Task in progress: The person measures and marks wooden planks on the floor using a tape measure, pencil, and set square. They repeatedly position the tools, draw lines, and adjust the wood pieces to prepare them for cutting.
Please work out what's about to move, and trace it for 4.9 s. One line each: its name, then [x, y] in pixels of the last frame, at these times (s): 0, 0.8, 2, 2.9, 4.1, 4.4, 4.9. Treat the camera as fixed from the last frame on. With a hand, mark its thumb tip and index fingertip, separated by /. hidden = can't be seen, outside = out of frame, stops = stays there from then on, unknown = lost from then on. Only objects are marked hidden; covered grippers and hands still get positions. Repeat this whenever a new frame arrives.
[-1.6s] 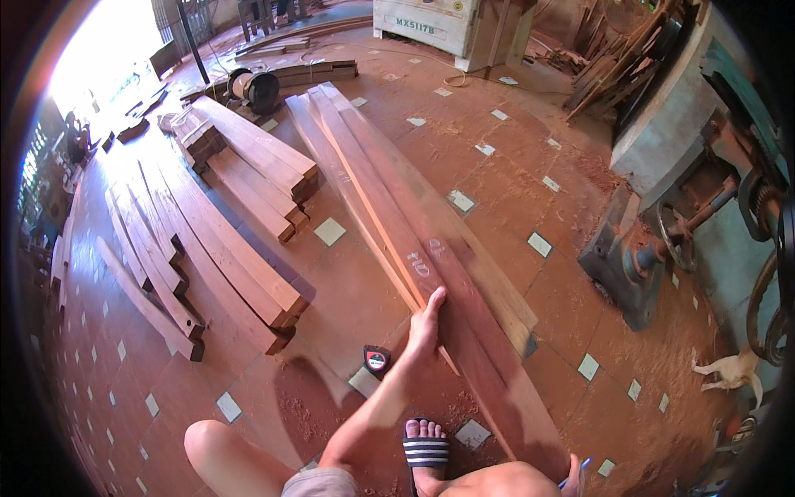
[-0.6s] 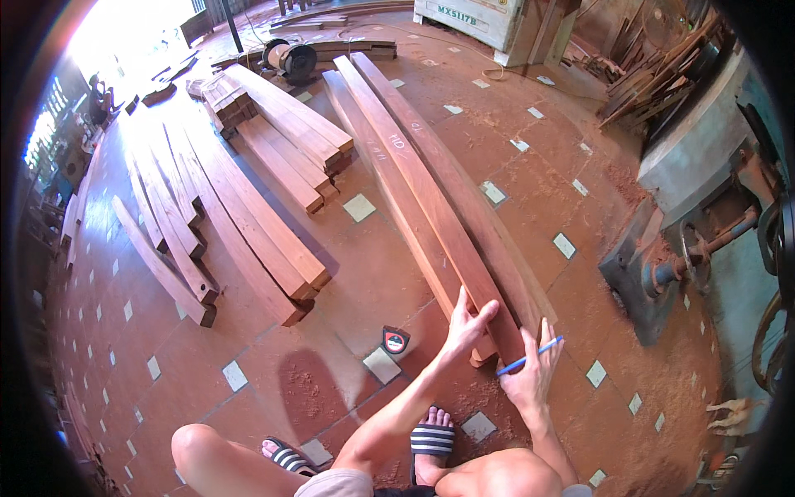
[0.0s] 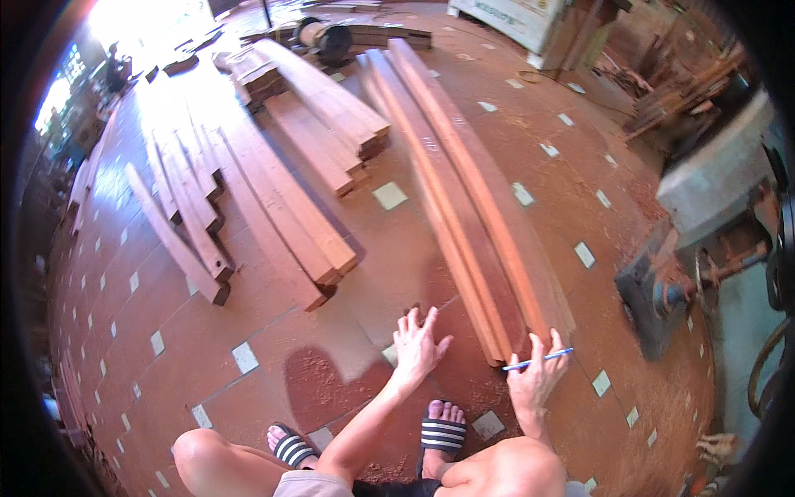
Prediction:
blue pen: [538, 359] [345, 385] hidden hidden [135, 41] [138, 43] [173, 38]
long chalk-marked wooden plank: [484, 178] [471, 150] [471, 150] hidden hidden hidden hidden
left hand: [446, 337]/[433, 311] [135, 438]/[150, 437] unknown
right hand: [518, 360]/[536, 336] [263, 408]/[314, 381] unknown

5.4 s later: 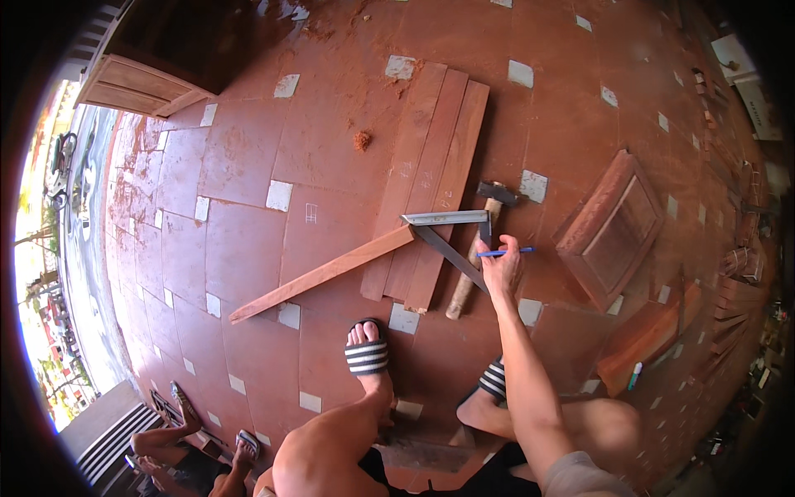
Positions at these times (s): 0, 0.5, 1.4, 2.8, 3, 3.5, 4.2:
blue pen: [504, 252] [490, 252] [606, 280] [456, 303] [461, 301] [396, 240] [393, 337]
black and red tape measure: hidden hidden hidden hidden [338, 308] [345, 315] [324, 291]
metal set square: [457, 239] [455, 233] [610, 251] [607, 266] stops
short wooden plank: [323, 273] [323, 273] [323, 255] [334, 221] stops
short wooden plank: [402, 180] [402, 180] [402, 180] [390, 187] [380, 190] [386, 192] [324, 262]
short wooden plank: [451, 194] [451, 194] [451, 194] [462, 209] [466, 208] [464, 225] [464, 225]
left hand: [353, 443]/[353, 429] [331, 409]/[331, 390] [291, 282]/[289, 279] [370, 297]/[368, 281] [360, 293]/[365, 283] [359, 294]/[368, 296] [297, 249]/[340, 241]
right hand: [477, 240]/[501, 238] [475, 237]/[486, 242] [602, 259]/[615, 261] [428, 319]/[456, 293] [439, 308]/[459, 290] [367, 237]/[404, 225] [361, 338]/[374, 309]

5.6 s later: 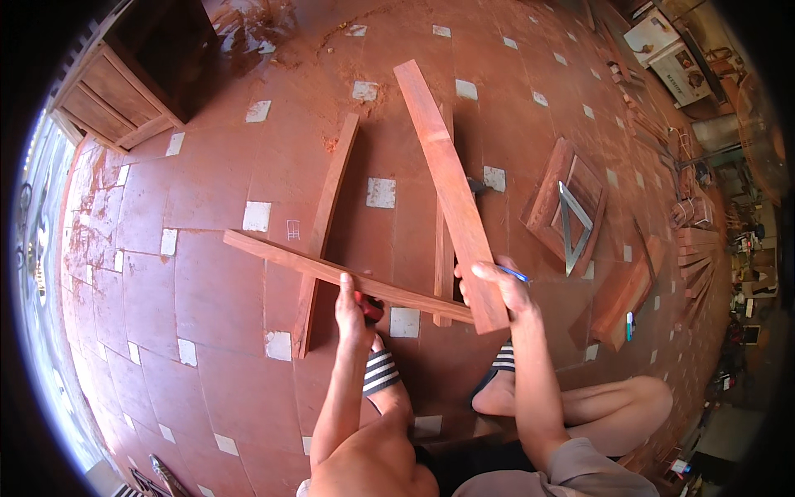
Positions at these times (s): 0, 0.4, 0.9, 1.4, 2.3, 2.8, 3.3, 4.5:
blue pen: [512, 273] [495, 308] [496, 299] [508, 312] [480, 302] [511, 219] [468, 300] [419, 250]
black and red tape measure: [370, 307] [355, 320] hidden hidden hidden hidden hidden hidden
wooden-handled hammer: [478, 199] [478, 199] [478, 199] [478, 199] [478, 199] [520, 187] [506, 191] [506, 191]
short wooden plank: [322, 231] [322, 231] [322, 231] [322, 231] [322, 231] [322, 231] [322, 231] [298, 254]
short wooden plank: [348, 281] [344, 270] [386, 278] [398, 284] [366, 263] [365, 235] [364, 245] [356, 276]
short wooden plank: [452, 193] [410, 206] [320, 167] [393, 256] [373, 249] [372, 220] [367, 233] [357, 257]
short wooden plank: [445, 226] [445, 226] [445, 226] [445, 226] [445, 226] [445, 226] [452, 215] [461, 243]
left hand: [340, 275]/[368, 274] [352, 271]/[360, 279] [334, 190]/[312, 203] [355, 251]/[353, 239] [338, 257]/[338, 242] [311, 263]/[300, 242] [329, 254]/[321, 235] [321, 351]/[314, 361]
right hand: [473, 267]/[460, 265] [456, 315]/[434, 302] [466, 283]/[471, 269] [500, 289]/[500, 286] [472, 284]/[484, 280] [494, 206]/[509, 206] [454, 299]/[465, 282] [402, 273]/[397, 239]

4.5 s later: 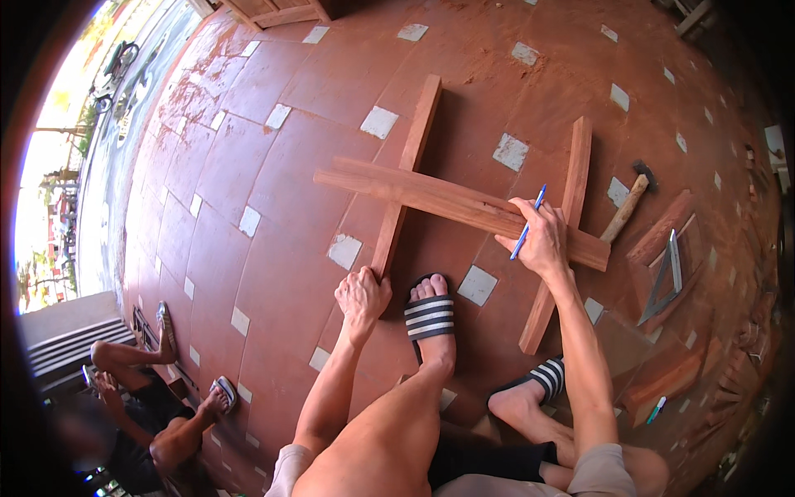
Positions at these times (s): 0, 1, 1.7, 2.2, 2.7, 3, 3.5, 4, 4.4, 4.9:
blue pen: [528, 222] [526, 240] [590, 291] [603, 267] [593, 279] [583, 276] [580, 284] [591, 287] [600, 285] [604, 280]
short wooden plank: [407, 174] [390, 187] stops
short wooden plank: [460, 215] [481, 241] [462, 233] [460, 218] [476, 208] [488, 205] [496, 237] [468, 237] [459, 238] [457, 229]
short wooden plank: [466, 200] [481, 226] [466, 218] [463, 202] [482, 200] [498, 199] [506, 227] [466, 221] [464, 222] [465, 210]
left hand: [383, 276]/[371, 282] [446, 257]/[448, 225] [474, 241]/[469, 214] [486, 226]/[473, 200] [470, 206]/[462, 202] [469, 197]/[463, 200] [454, 241]/[454, 206] [469, 245]/[462, 211] [471, 246]/[465, 216] [468, 239]/[471, 208]
right hand: [501, 237]/[512, 201] [501, 244]/[528, 215] [587, 264]/[591, 260] [597, 240]/[594, 241] [595, 255]/[584, 250] [590, 257]/[578, 251] [566, 268]/[579, 251] [578, 269]/[580, 254] [586, 269]/[586, 254] [594, 259]/[591, 249]

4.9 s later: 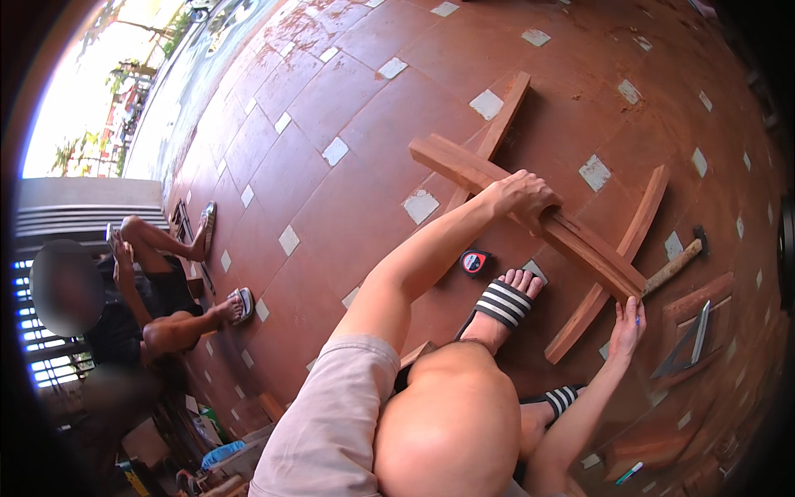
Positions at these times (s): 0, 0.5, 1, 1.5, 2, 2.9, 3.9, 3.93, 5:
blue pen: [637, 321] [637, 325] [626, 341] [636, 323] [642, 315] hidden [630, 325] [632, 320] [664, 394]
short wooden plank: [530, 220] [526, 223] [519, 242] [525, 226] [526, 224] [534, 230] [531, 223] [537, 227] [540, 202]
short wooden plank: [539, 209] [535, 212] [525, 231] [533, 214] [535, 214] [540, 218] [538, 211] [545, 215] [546, 195]
left hand: [535, 233]/[546, 208] [536, 234]/[545, 216] [528, 237]/[538, 232] [535, 234]/[544, 216] [541, 238]/[544, 214] [529, 236]/[540, 207] [523, 229]/[532, 202] [524, 230]/[533, 203] [543, 206]/[539, 186]
right hand: [634, 297]/[634, 288] [629, 305]/[633, 295] [614, 324]/[626, 309] [637, 302]/[632, 297] [640, 294]/[632, 296] [631, 308]/[626, 306] [634, 303]/[635, 304] [637, 297]/[637, 296] [661, 376]/[664, 377]

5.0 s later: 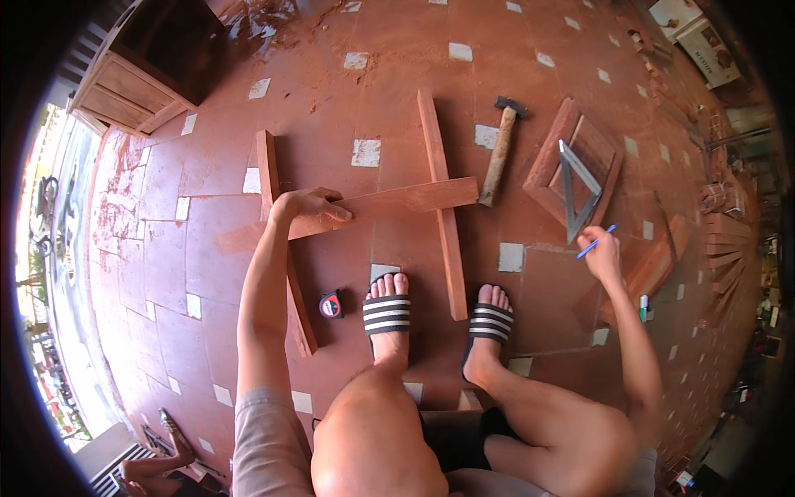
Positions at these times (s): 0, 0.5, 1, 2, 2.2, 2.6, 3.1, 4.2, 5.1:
blue pen: [595, 242] [588, 236] [570, 228] [476, 257] [475, 257] [475, 256] [516, 235] [499, 244] [494, 263]
metal set square: [579, 189] [578, 190] [553, 179] [439, 227] [437, 226] [436, 226] [442, 231] [440, 234] [445, 226]
short wooden plank: [347, 215] [362, 239] stops
short wooden plank: [347, 205] [358, 228] [362, 228] stops
left hand: [346, 218]/[338, 204] [350, 252]/[341, 223] [365, 247]/[355, 209] [413, 207]/[417, 193] [415, 207]/[416, 192] [411, 207]/[415, 193] [420, 242]/[436, 195] [419, 238]/[452, 225] [421, 244]/[452, 213]
right hand: [575, 235]/[583, 231] [574, 223]/[588, 225] [569, 203]/[558, 219] [464, 237]/[464, 250] [463, 237]/[463, 251] [464, 237]/[463, 249] [519, 208]/[491, 211] [477, 228]/[477, 230] [474, 242]/[469, 258]

